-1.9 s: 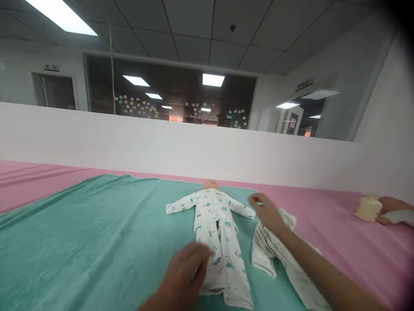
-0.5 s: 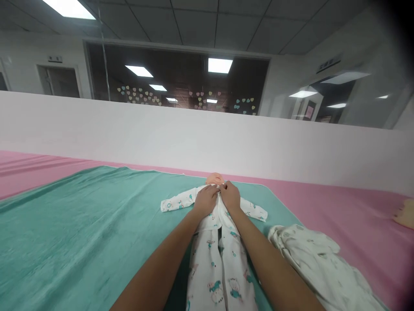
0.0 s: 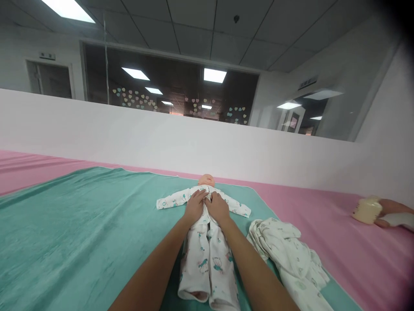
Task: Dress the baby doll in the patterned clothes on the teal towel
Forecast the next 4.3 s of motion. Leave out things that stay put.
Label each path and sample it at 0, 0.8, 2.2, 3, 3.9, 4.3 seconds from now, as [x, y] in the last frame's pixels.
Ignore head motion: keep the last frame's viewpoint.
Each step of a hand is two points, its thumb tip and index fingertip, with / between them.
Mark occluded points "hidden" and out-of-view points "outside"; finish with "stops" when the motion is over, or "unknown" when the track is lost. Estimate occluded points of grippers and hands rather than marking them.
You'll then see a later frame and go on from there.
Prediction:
left hand: [202, 198]/[209, 193] [207, 198]/[212, 195] [200, 206]/[211, 203] [201, 204]/[211, 203] [206, 208]/[210, 213] [205, 208]/[210, 212]
right hand: [207, 197]/[211, 199] [214, 195]/[211, 198] [210, 209]/[212, 210] [214, 210]/[215, 211] [215, 205]/[215, 208] [215, 205]/[215, 208]

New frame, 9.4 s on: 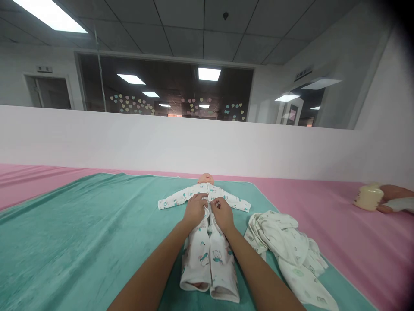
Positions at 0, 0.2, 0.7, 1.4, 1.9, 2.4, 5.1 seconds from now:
white patterned baby shirt: [208, 194] [208, 194] [208, 194] [207, 194] [208, 194] [208, 194] [188, 175]
left hand: [202, 207]/[208, 210] [201, 207]/[207, 210] [201, 206]/[207, 210] [202, 206]/[207, 210] [202, 206]/[207, 210] [202, 207]/[208, 210] [195, 209]/[191, 205]
right hand: [214, 202]/[214, 205] [214, 202]/[214, 205] [213, 202]/[214, 205] [214, 202]/[214, 205] [214, 202]/[213, 205] [214, 202]/[214, 205] [219, 208]/[223, 210]

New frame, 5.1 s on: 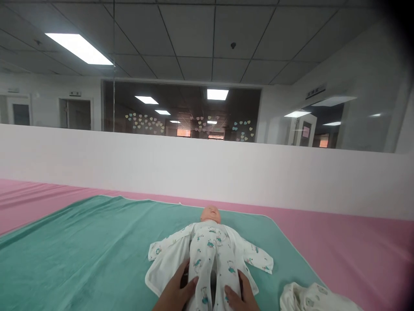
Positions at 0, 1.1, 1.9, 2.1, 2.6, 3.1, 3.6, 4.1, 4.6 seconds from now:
baby doll: [211, 216] [211, 216] [211, 216] [211, 216] [202, 238] [201, 244] [200, 252] [202, 254] [228, 268]
white patterned baby shirt: [181, 246] [181, 246] [145, 305] [147, 308] [163, 302] [172, 303] [180, 296] [170, 297] [172, 290]
left hand: [194, 274]/[191, 259] [196, 289]/[194, 304] [157, 247]/[158, 255] [159, 246]/[158, 253] [173, 262]/[167, 266] [155, 260]/[151, 263] [154, 264]/[152, 264] [161, 256]/[164, 254] [169, 265]/[167, 265]
right hand: [230, 273]/[235, 270] outside [279, 303]/outside [265, 299]/outside [178, 282]/[180, 264] unknown

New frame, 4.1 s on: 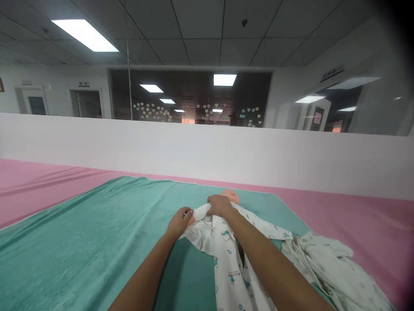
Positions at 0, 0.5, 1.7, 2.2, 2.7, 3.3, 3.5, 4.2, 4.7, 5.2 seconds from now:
baby doll: [230, 199] [254, 194] [254, 194] [233, 196] [228, 197] [218, 192] [221, 196] stops
white patterned baby shirt: [202, 235] [202, 233] [257, 228] [263, 227] [262, 230] [254, 236] [257, 236] [259, 238] [258, 234] [258, 234]
white patterned baby pants: [233, 268] [233, 268] [233, 268] [233, 268] [233, 268] [233, 268] [233, 268] [233, 268] [247, 239] [262, 249]
left hand: [192, 211]/[192, 212] [199, 217]/[195, 219] [195, 211]/[194, 207] [250, 229]/[249, 220] [246, 224]/[249, 220] [240, 212]/[242, 206] [252, 219]/[252, 210] [204, 221]/[202, 216] [208, 235]/[206, 217] [215, 244]/[210, 231]
right hand: [208, 215]/[206, 204] [268, 230]/[265, 219] [285, 227]/[289, 232] [287, 229]/[277, 223] [271, 228]/[274, 230] [278, 225]/[283, 229] [277, 224]/[283, 228] [270, 220]/[275, 229] [246, 240]/[242, 218] [244, 245]/[248, 247]

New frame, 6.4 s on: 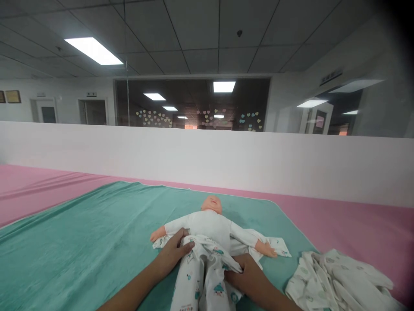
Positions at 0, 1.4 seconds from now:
right hand: [223, 271]/[234, 283] [221, 278]/[221, 279]

